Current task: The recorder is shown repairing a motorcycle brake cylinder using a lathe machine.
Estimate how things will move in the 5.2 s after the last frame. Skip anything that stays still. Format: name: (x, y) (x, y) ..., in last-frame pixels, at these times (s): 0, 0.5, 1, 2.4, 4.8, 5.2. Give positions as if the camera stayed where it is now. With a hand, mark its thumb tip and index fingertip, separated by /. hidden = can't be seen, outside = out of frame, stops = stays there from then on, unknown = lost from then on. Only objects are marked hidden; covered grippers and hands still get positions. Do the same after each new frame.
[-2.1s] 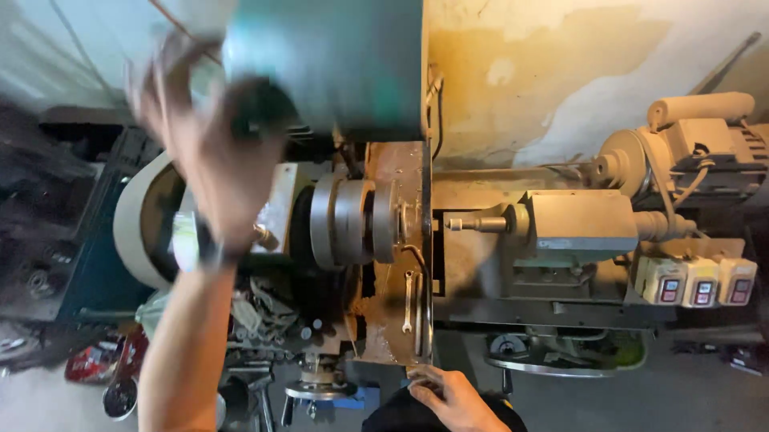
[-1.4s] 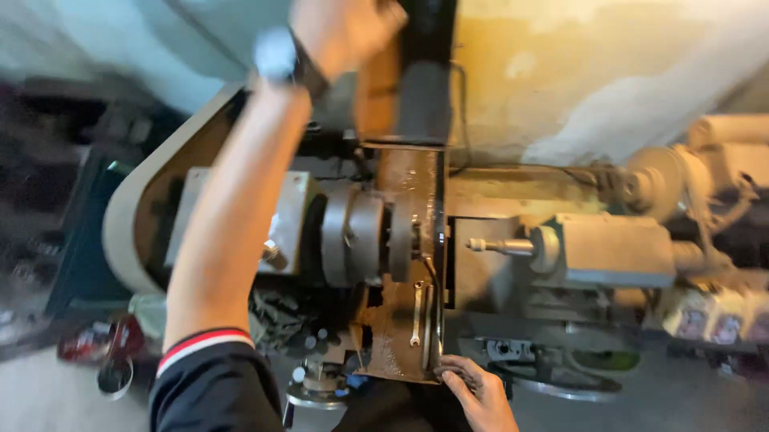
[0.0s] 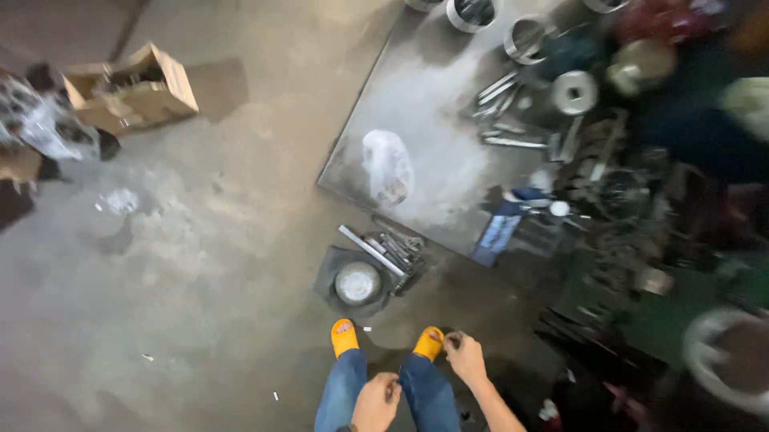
translucent white plastic bag: (387, 167) (387, 167) (368, 142) (281, 228) hidden hidden
left hand: (399, 387)/(396, 377) (403, 328)/(392, 309) (368, 306)/(364, 298) (373, 376)/(370, 386) unknown
right hand: (444, 338)/(446, 335) (396, 122)/(430, 108) (419, 146)/(419, 149) (325, 186)/(323, 185) unknown

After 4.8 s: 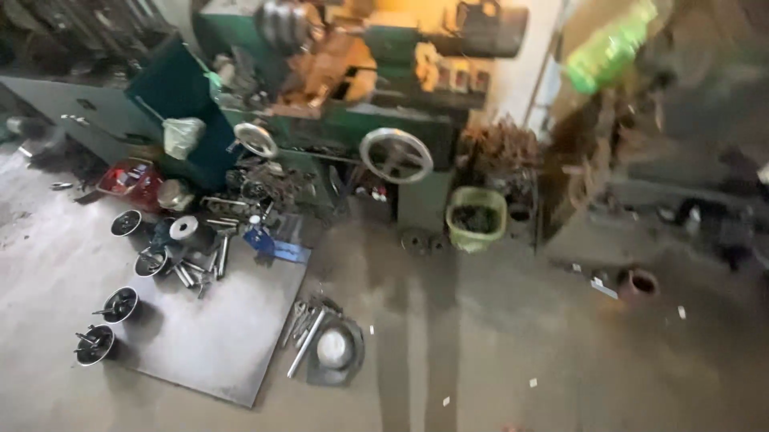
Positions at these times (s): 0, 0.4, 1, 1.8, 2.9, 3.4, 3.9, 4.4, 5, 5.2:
small shiny metal cylinder: hidden hidden hidden hidden (278, 163) (301, 162) (301, 164) (301, 162) (306, 159) (308, 166)
large handwheel with crank handle: (395, 155) (395, 155) (395, 155) (371, 229) (355, 209) stops

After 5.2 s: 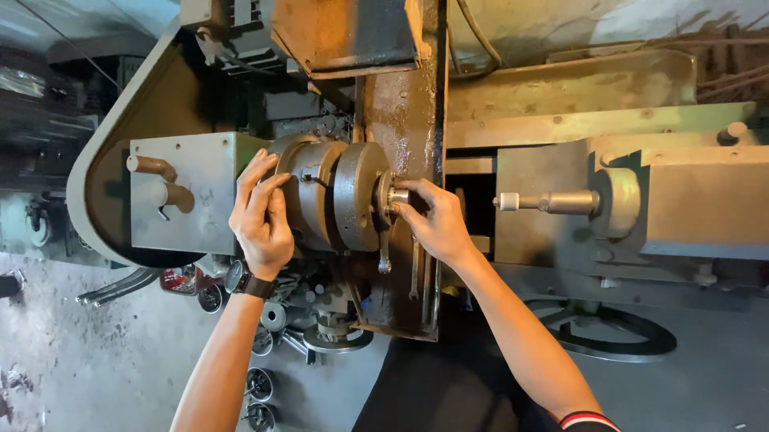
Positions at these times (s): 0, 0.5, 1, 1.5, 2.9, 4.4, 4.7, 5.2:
green and grey curved chuck guard: (346, 34) (346, 34) (346, 34) (346, 34) (136, 151) (223, 291) stops
small shiny metal cylinder: (399, 196) (386, 198) (394, 245) outside hidden hidden hidden outside
large handwheel with crank handle: (597, 330) (597, 330) (597, 330) hidden (530, 270) (540, 295) (558, 316) (555, 315)
left hand: (275, 187)/(285, 176) (274, 181)/(283, 171) (273, 196)/(279, 183) (294, 182)/(290, 165) (209, 309)/(93, 337) (512, 388)/(510, 368) (524, 399)/(522, 377) (519, 409)/(517, 388)
right hand: (396, 206)/(401, 187) (397, 197)/(403, 180) (441, 224)/(435, 200) (205, 269)/(199, 230) (570, 316)/(590, 320) (573, 313)/(579, 306) (556, 363)/(550, 363) (554, 344)/(558, 340)

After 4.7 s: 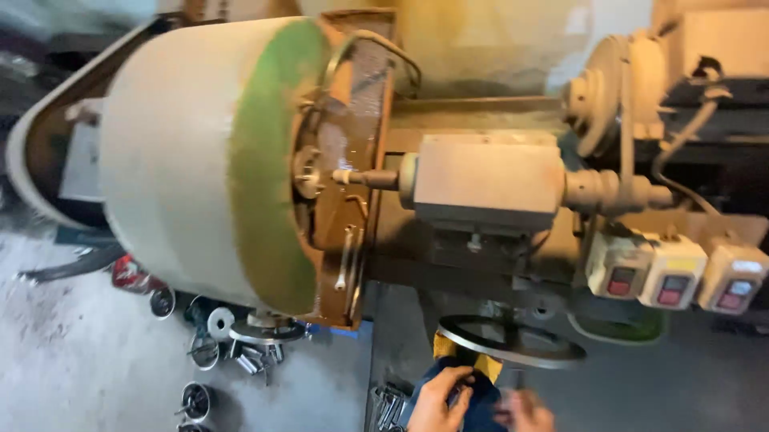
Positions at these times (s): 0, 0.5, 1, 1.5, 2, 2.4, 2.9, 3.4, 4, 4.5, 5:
large handwheel with crank handle: (511, 341) (509, 341) (545, 343) (545, 343) (545, 343) (545, 343) (528, 309) (532, 322) (537, 316) (526, 310) (535, 307)
left hand: (465, 389)/(464, 368) (459, 397)/(459, 376) (562, 257)/(550, 215) (558, 221)/(562, 189) (562, 228)/(566, 187) (529, 250)/(541, 222) (495, 221)/(506, 163) (492, 217)/(503, 157) (477, 218)/(490, 157) (487, 218)/(494, 155) (470, 207)/(495, 155)
right hand: (508, 387)/(503, 389) (508, 370)/(513, 368) (644, 247)/(706, 223) (602, 220)/(661, 196) (643, 204)/(654, 193) (617, 279)/(620, 281) (567, 302)/(563, 308) (556, 315)/(564, 315) (453, 309)/(453, 313) (558, 304)/(564, 313) (455, 298)/(458, 307)

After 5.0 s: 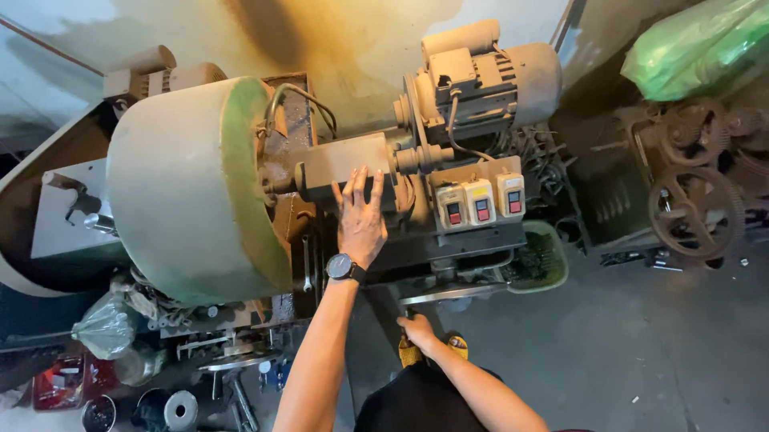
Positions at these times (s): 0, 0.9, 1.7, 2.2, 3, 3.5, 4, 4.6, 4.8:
left hand: (377, 214)/(379, 170) (391, 216)/(389, 169) (386, 215)/(371, 168) (388, 213)/(379, 166) (387, 212)/(375, 163) (391, 216)/(379, 164) (387, 218)/(374, 167) (395, 217)/(380, 167) (394, 219)/(380, 167)
right hand: (400, 316)/(404, 325) (487, 306)/(494, 307) (438, 310)/(442, 318) (483, 303)/(491, 307) (438, 308)/(442, 316) (487, 302)/(494, 309) (394, 315)/(400, 326) (488, 301)/(491, 309) (487, 303)/(494, 314)

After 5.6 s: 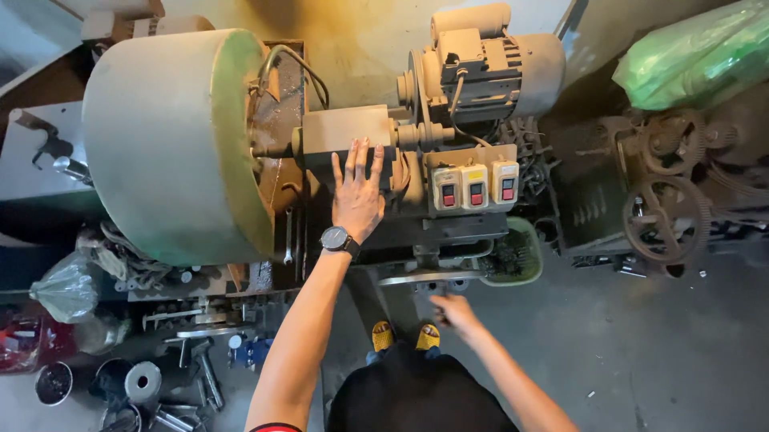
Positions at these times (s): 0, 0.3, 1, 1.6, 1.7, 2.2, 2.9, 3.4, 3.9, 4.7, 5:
left hand: (376, 196)/(377, 142) (389, 200)/(386, 144) (387, 198)/(376, 143) (394, 237)/(379, 202) (363, 279)/(355, 259) (203, 324)/(189, 343) (209, 322)/(197, 337) (333, 285)/(325, 265) (409, 189)/(404, 139) (401, 191)/(391, 144) (401, 192)/(392, 142)
right hand: (432, 297)/(435, 304) (474, 295)/(479, 304) (379, 296)/(382, 306) (476, 294)/(488, 291) (478, 293)/(491, 288) (292, 343)/(288, 320) (278, 340)/(269, 307) (455, 292)/(455, 289) (472, 296)/(480, 297) (384, 295)/(388, 306) (423, 294)/(424, 301)

